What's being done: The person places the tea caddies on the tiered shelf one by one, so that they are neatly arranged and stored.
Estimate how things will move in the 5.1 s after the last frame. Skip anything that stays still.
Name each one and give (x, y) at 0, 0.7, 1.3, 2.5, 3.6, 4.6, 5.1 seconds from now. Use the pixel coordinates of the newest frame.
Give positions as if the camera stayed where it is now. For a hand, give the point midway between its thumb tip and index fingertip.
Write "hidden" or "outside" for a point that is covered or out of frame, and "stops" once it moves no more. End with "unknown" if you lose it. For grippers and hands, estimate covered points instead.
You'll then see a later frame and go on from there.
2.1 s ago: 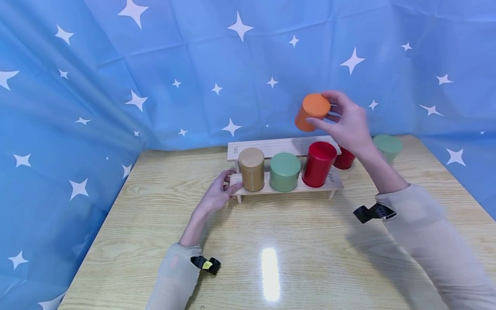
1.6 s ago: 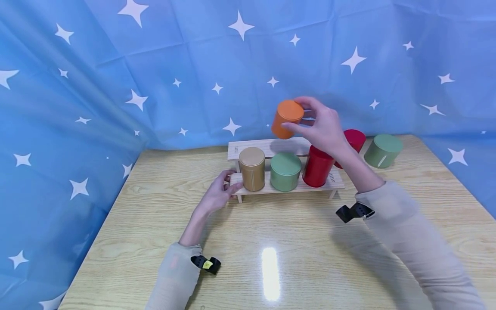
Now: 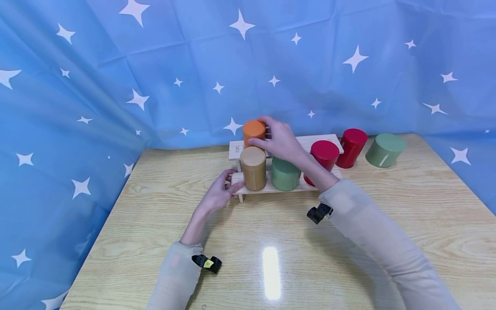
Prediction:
right hand: (258, 131) (255, 130) (264, 122) (319, 110) (383, 122) (397, 140) (395, 144)

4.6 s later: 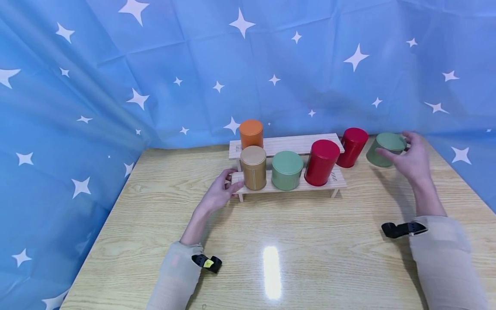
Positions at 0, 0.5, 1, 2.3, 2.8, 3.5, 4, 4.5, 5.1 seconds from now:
green tea caddy: (386, 150) (386, 149) (386, 149) (391, 118) (362, 117) (331, 116) (312, 116) (294, 121) (290, 129)
right hand: (398, 140) (396, 143) (394, 142) (401, 114) (374, 112) (341, 112) (322, 111) (304, 114) (298, 122)

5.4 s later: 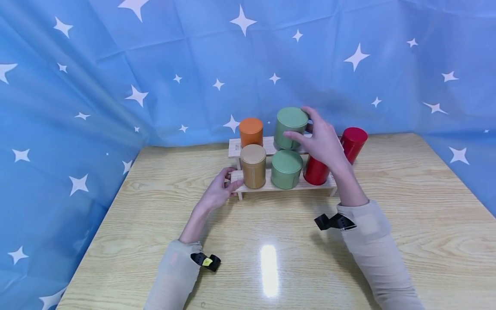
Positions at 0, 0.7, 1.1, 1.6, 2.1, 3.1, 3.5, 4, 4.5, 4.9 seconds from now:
right hand: (299, 120) (294, 126) (292, 124) (303, 114) (321, 108) (362, 111) (364, 119) (361, 135) (357, 142) (360, 138)

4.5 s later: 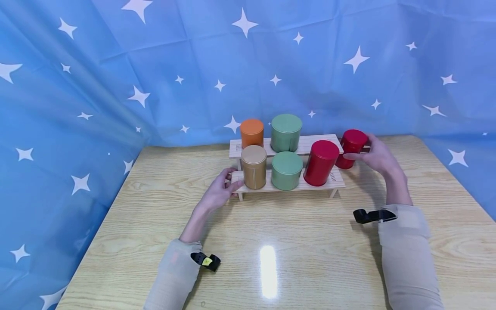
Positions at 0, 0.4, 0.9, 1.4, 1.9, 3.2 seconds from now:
tall red tea caddy: (351, 148) (354, 145) (366, 126) (369, 110) (341, 115) (323, 124)
right hand: (357, 144) (360, 139) (373, 122) (376, 107) (348, 112) (329, 121)

